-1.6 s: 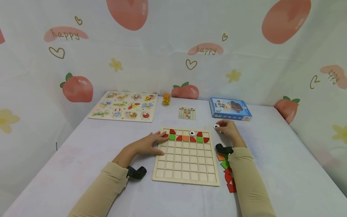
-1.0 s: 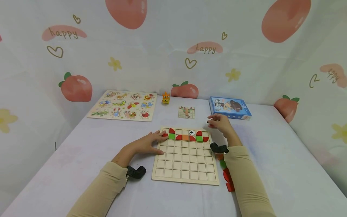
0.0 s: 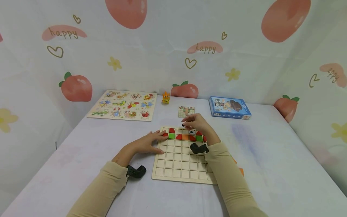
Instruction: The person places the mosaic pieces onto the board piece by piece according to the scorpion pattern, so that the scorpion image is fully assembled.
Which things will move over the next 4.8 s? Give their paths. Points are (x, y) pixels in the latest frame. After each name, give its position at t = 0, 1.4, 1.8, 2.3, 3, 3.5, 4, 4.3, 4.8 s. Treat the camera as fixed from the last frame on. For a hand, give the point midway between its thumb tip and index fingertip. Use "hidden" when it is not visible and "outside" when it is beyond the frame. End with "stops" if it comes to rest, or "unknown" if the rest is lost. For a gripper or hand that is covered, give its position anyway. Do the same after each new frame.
white eye tile with black pupil: (184, 125) (179, 131) stops
green square tile: (227, 155) (227, 155) (227, 155) (227, 155) (227, 155) (227, 155) (228, 155) (229, 155) (221, 150)
right hand: (182, 123) (178, 128) (185, 128) (198, 134) (218, 148) (223, 155) (226, 157) (227, 156) (219, 149)

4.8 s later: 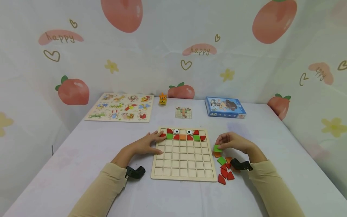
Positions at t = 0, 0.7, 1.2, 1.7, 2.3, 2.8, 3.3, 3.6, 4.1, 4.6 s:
green square tile: (217, 148) (201, 144) (191, 142) stops
right hand: (216, 148) (200, 142) (190, 141) (188, 143) (191, 141) (205, 145) (214, 155) (219, 160) (220, 162) (221, 163)

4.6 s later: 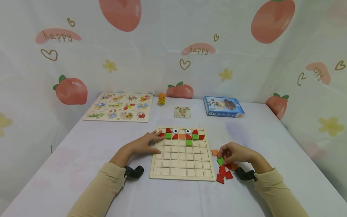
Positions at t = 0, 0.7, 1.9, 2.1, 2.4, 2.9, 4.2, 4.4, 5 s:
green square tile: (221, 162) (217, 157) (179, 141) (176, 142) stops
right hand: (220, 163) (215, 158) (177, 140) (174, 140) (173, 141) (172, 141) (187, 135) (192, 138) (211, 148)

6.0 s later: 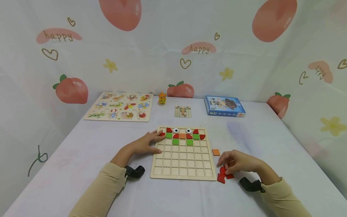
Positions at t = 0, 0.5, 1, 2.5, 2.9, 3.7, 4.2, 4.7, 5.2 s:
red quarter-circle tile: (222, 171) (222, 171) (222, 164) (195, 148) (192, 147) (190, 148) stops
right hand: (221, 171) (221, 174) (219, 165) (191, 147) (191, 145) (190, 149) (189, 148) (190, 147) (201, 150)

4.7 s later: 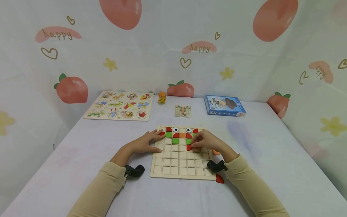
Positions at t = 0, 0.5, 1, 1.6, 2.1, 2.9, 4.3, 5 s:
red quarter-circle tile: (231, 176) (231, 176) (231, 176) (231, 174) (231, 174) (230, 174) (194, 149) (177, 143)
right hand: (190, 147) (201, 150) (214, 161) (228, 174) (229, 175) (229, 175) (191, 148) (176, 143)

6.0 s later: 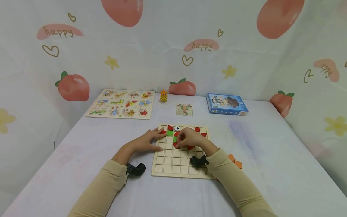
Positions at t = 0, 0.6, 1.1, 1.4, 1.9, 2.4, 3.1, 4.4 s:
orange square tile: (217, 151) (217, 151) (217, 151) (217, 151) (217, 151) (217, 150) (218, 151) (201, 140)
right hand: (175, 147) (176, 147) (187, 144) (198, 144) (213, 146) (215, 150) (216, 152) (199, 139)

